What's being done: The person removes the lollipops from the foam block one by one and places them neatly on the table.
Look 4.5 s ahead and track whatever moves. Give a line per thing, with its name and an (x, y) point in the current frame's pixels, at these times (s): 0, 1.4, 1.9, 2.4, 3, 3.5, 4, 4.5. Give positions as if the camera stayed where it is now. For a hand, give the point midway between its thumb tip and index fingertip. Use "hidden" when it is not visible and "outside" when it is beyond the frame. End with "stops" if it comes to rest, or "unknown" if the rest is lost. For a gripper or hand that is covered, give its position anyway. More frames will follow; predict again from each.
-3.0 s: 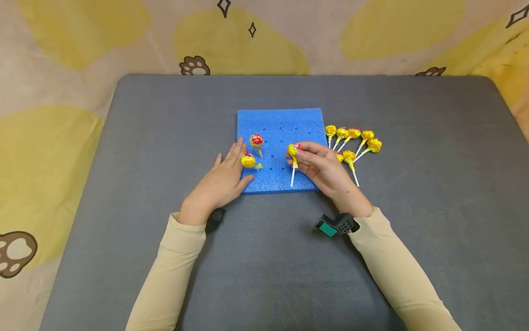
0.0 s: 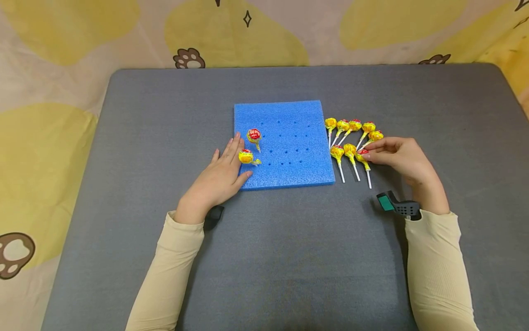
yellow and red wrapped lollipop: (255, 138) (255, 138) (255, 138) (255, 138) (254, 137) (258, 135) (260, 134) (267, 124)
right hand: (363, 152) (331, 141) (281, 137) (261, 130) (251, 136) (255, 133) (257, 129) (266, 120)

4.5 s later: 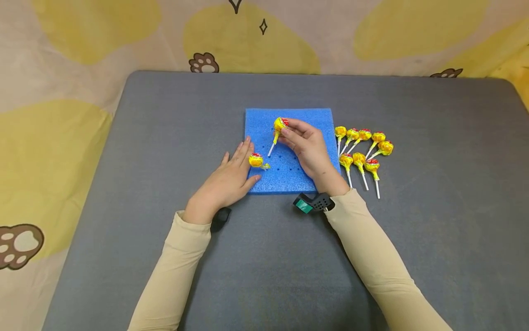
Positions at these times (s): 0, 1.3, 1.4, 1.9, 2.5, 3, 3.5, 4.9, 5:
yellow and red wrapped lollipop: (278, 131) (305, 159) (305, 160) (322, 158) (354, 153) (377, 151) (386, 156) (385, 172) (385, 172)
right hand: (278, 127) (306, 155) (307, 156) (323, 151) (357, 145) (378, 143) (387, 149) (383, 167) (382, 167)

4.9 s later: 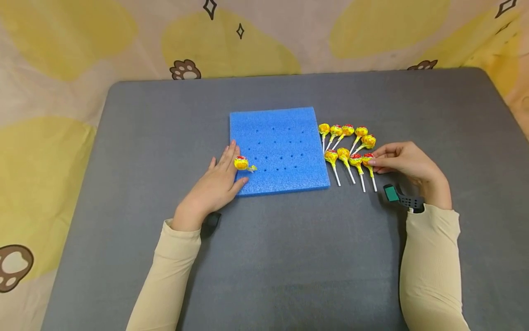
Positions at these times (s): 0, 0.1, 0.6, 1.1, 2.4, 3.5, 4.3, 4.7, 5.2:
yellow lollipop with loose wrapper end: (244, 165) (244, 165) (244, 165) (244, 165) (244, 165) (244, 165) (243, 163) (250, 155) (254, 150)
right hand: (368, 161) (368, 161) (368, 158) (370, 159) (322, 149) (248, 160) (240, 162) (248, 153) (252, 146)

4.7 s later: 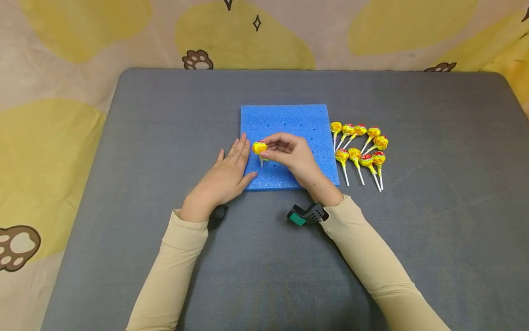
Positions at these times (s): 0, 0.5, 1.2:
yellow lollipop with loose wrapper end: (260, 152) (265, 147) (281, 149)
right hand: (259, 149) (264, 143) (281, 144)

